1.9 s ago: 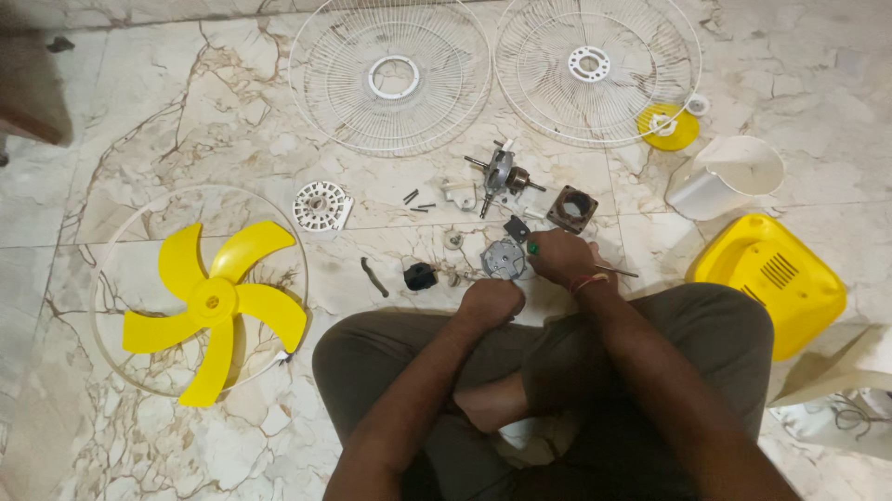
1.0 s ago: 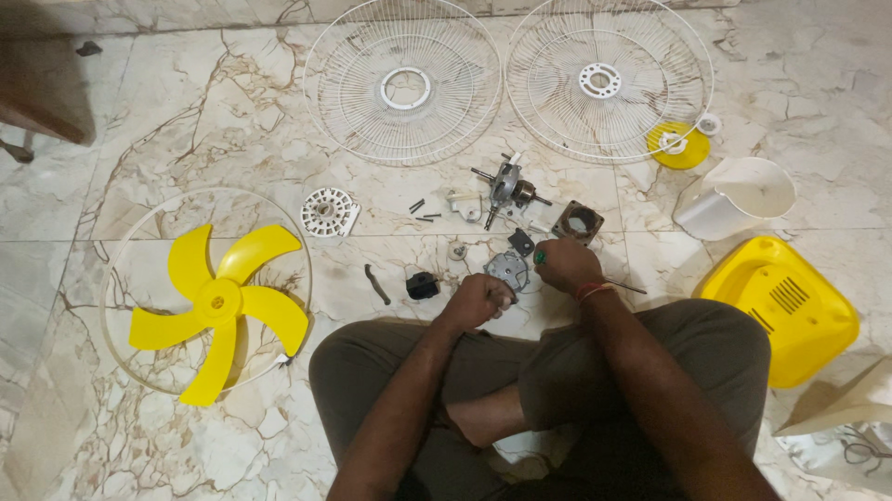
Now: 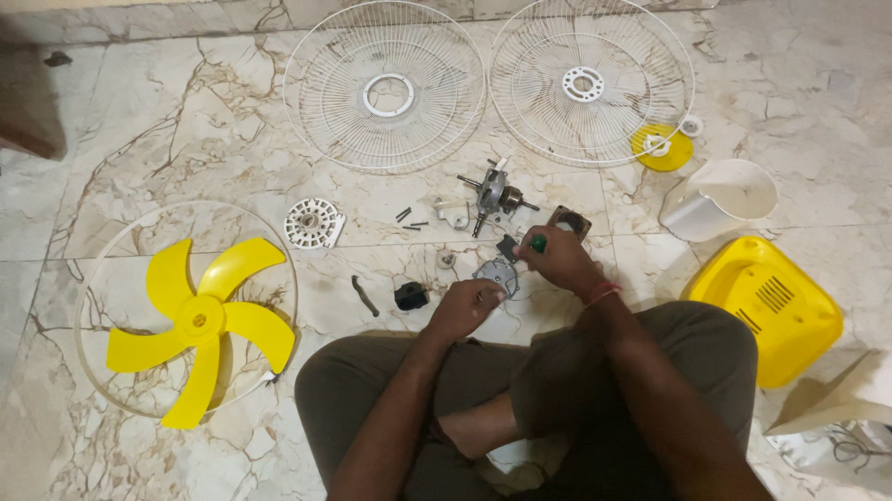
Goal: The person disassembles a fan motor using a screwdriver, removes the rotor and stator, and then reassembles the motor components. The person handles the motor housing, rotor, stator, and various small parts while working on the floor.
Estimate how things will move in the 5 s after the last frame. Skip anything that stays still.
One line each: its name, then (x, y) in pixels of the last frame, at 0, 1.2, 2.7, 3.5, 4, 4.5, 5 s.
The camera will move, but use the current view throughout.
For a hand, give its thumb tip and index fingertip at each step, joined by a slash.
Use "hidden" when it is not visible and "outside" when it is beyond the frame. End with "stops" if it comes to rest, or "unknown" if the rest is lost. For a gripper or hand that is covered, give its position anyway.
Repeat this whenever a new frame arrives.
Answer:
green-handled screwdriver: (538, 244) (554, 230) (531, 243) (529, 241) (532, 260) (537, 248) (528, 247)
left hand: (501, 296)/(501, 296) (415, 291)/(412, 271) (440, 267)/(447, 262) (436, 249)/(423, 228) (385, 266)/(373, 257) (371, 269)/(359, 264) (349, 267)/(328, 266)
right hand: (514, 250)/(523, 255) (533, 240)/(548, 238) (517, 253)/(530, 253) (513, 250)/(530, 251) (526, 259)/(517, 246) (515, 250)/(535, 255) (509, 256)/(523, 253)

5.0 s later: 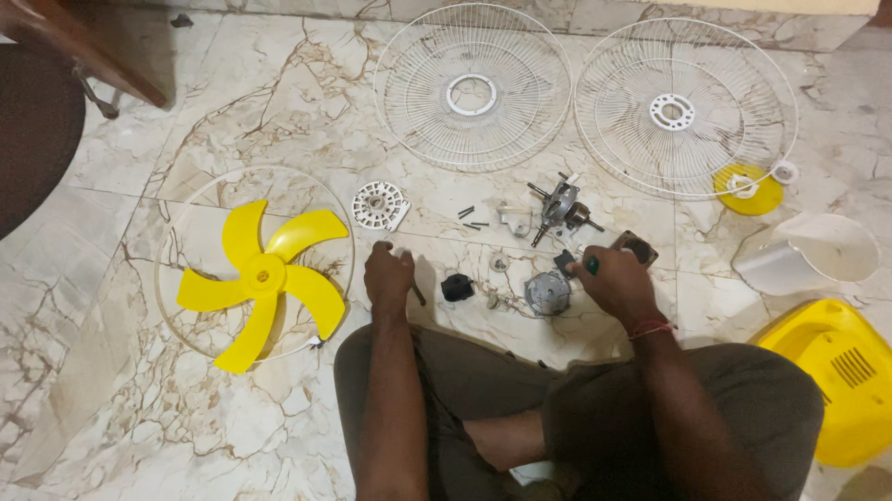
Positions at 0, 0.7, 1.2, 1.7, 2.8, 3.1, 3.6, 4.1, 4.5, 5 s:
green-handled screwdriver: (592, 264) (576, 276) (566, 278) (462, 214) (467, 214) (465, 213) (445, 265) (472, 280) (437, 280) (451, 275)
flat metal link arm: (415, 289) (427, 252) (414, 251) (422, 238) (440, 245) (439, 245) (416, 258) (406, 266) (403, 261) (419, 263)
left hand: (411, 253)/(391, 248) (425, 245)/(423, 234) (414, 251)/(413, 246) (422, 240)/(418, 233) (441, 239)/(445, 230) (441, 240)/(446, 229) (416, 233)/(417, 224) (404, 236)/(406, 232) (393, 238)/(394, 235) (405, 240)/(404, 236)
right hand: (571, 269)/(586, 269) (565, 286)/(569, 273) (553, 287)/(557, 276) (455, 219)/(455, 213) (446, 229)/(447, 225) (444, 228)/(446, 224) (436, 279)/(440, 272) (427, 288)/(431, 292) (433, 283)/(436, 284) (431, 277)/(432, 269)

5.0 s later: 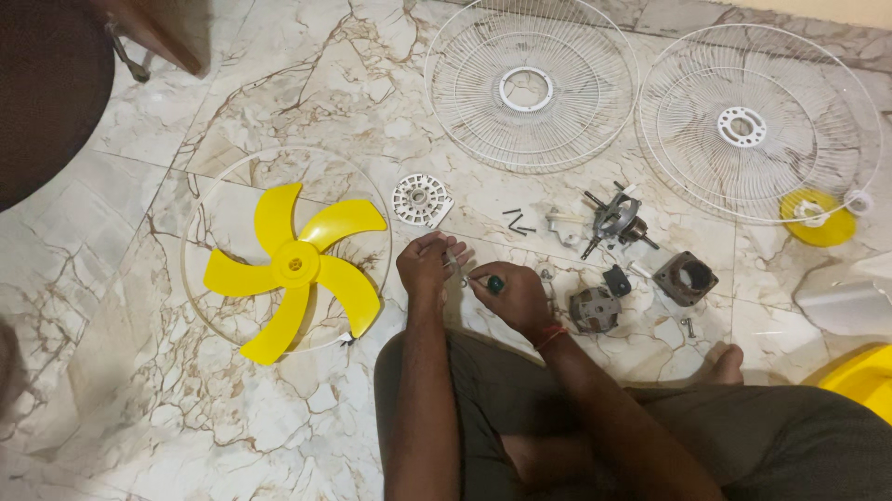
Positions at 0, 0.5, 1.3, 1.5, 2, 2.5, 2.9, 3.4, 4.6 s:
green-handled screwdriver: (495, 284) (486, 295) (576, 263) (670, 274) (668, 276) (668, 275) (681, 269) (669, 275) (673, 274)
flat metal link arm: (456, 266) (459, 268) (450, 265) hidden hidden hidden (441, 276) stops
left hand: (445, 240)/(442, 236) (444, 240)/(444, 236) (441, 241)/(443, 237) (433, 246)/(437, 242) (437, 259)/(437, 252) (440, 258)/(436, 254) (487, 247)/(474, 237) (551, 230)/(560, 198) (533, 254)/(540, 234)
right hand: (473, 285)/(474, 276) (470, 289)/(469, 284) (554, 267)/(551, 256) (644, 277)/(640, 264) (648, 282)/(649, 273) (648, 279)/(650, 274) (656, 273)/(665, 277) (652, 277)/(656, 271) (653, 278)/(657, 270)

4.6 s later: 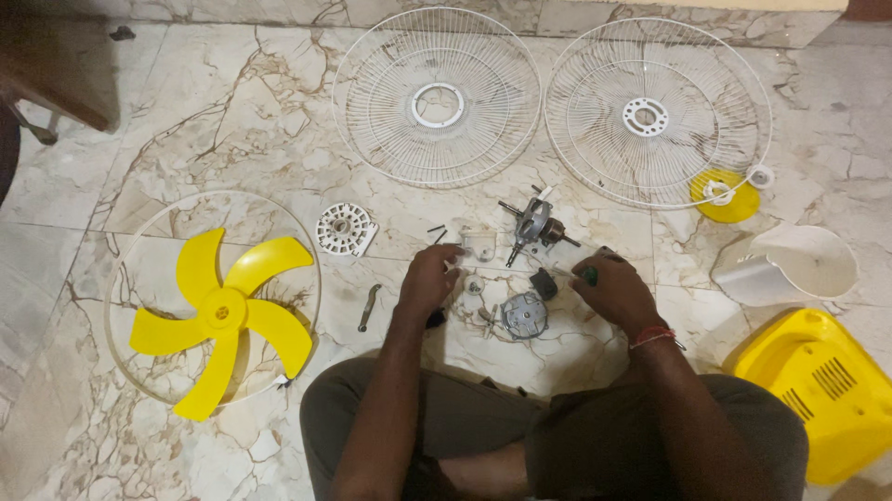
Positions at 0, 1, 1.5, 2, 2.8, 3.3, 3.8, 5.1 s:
green-handled screwdriver: (590, 276) (608, 274) (591, 273) (515, 296) (439, 266) (444, 268) (447, 274) (425, 265)
white plastic fan stand housing: hidden hidden hidden hidden hidden hidden outside (485, 306)
left hand: (459, 274)/(463, 253) (422, 305)/(428, 291) (456, 296)/(446, 263) (505, 311)/(509, 322) (450, 275)/(460, 284) (454, 279)/(462, 288) (460, 282)/(457, 299) (434, 279)/(466, 276)
right hand: (571, 282)/(576, 273) (592, 283)/(595, 275) (569, 274)/(576, 281) (617, 257)/(656, 207) (629, 340)/(635, 327) (619, 346)/(629, 326) (638, 340)/(648, 317) (543, 336)/(532, 302)

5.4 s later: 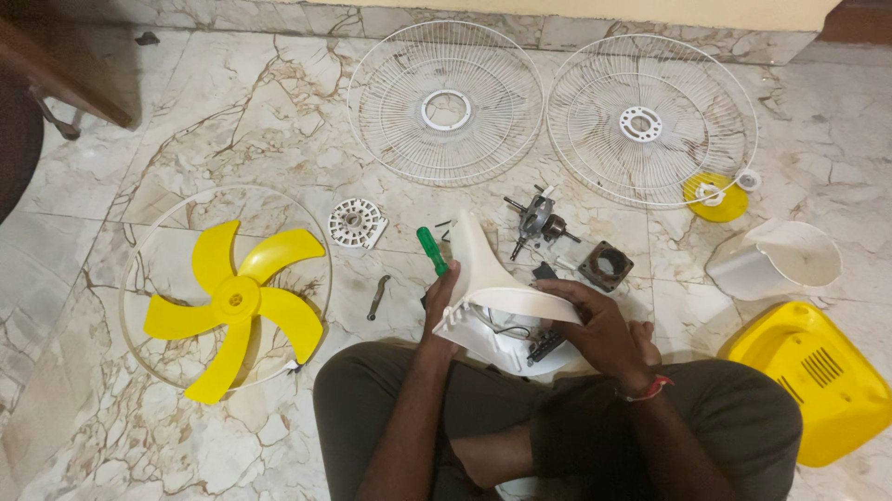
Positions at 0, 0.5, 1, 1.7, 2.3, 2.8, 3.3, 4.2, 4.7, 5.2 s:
green-handled screwdriver: (438, 262) (420, 260) (422, 255) (427, 253) (421, 257) (418, 257) (411, 259) (425, 251) (447, 250) (440, 251)
white plastic fan stand housing: (495, 295) (485, 290) (485, 288) (486, 286) (486, 286) (485, 286) (482, 285) (505, 279) (537, 245) (510, 287)
left hand: (452, 266)/(473, 266) (432, 262)/(457, 256) (432, 260)/(458, 256) (438, 258)/(460, 259) (437, 259)/(457, 257) (434, 260)/(452, 257) (431, 259)/(447, 256) (440, 261)/(455, 260) (445, 267)/(472, 276) (442, 266)/(474, 261)
right hand: (545, 324)/(539, 283) (540, 341)/(538, 299) (541, 338)/(538, 300) (541, 348)/(544, 308) (537, 343)/(541, 305) (537, 341)/(536, 303) (535, 342)/(532, 301) (560, 310)/(560, 282) (582, 303)/(598, 270) (571, 321)/(569, 289)

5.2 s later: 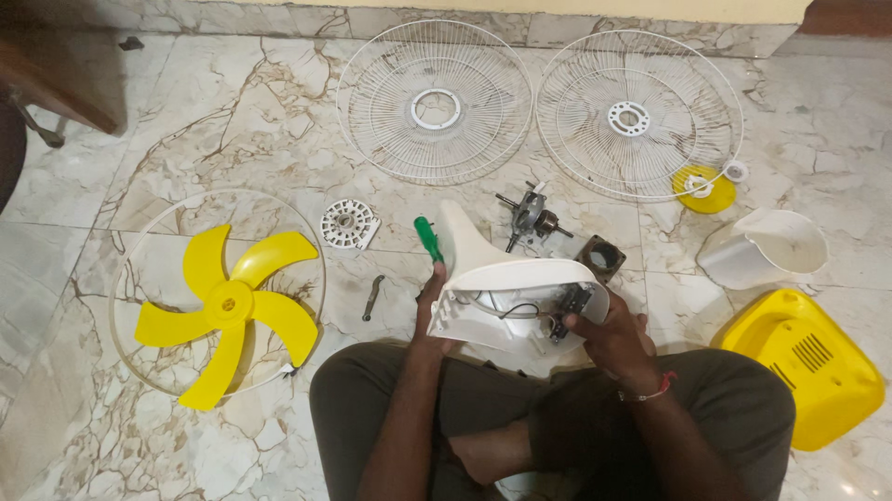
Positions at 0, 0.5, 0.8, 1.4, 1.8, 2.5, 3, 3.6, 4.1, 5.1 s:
green-handled screwdriver: (433, 250) (430, 255) (430, 253) (474, 263) (469, 267) (458, 261) (548, 267) (617, 227) (634, 230) (583, 261)
white plastic fan stand housing: (505, 285) (510, 290) (528, 284) outside outside outside hidden hidden hidden hidden
motor rotor with shaft and metal housing: (532, 216) (532, 216) (532, 216) (532, 216) (532, 216) (532, 216) (532, 216) (545, 214) (541, 212) (486, 254)
left hand: (437, 266)/(468, 260) (441, 265)/(463, 262) (438, 263)/(459, 269) (474, 281)/(482, 281) (465, 283)/(474, 284) (469, 288)/(482, 274) (544, 292)/(550, 282) (550, 219)/(507, 210) (538, 200)/(531, 218) (449, 252)/(493, 245)
right hand: (566, 317)/(563, 285) (567, 313)/(564, 282) (589, 305)/(585, 281) (836, 392)/(857, 393) (836, 425)/(841, 428) outside (595, 284)/(610, 262) (634, 209)/(624, 222) (635, 208)/(627, 221) (542, 277)/(546, 245)

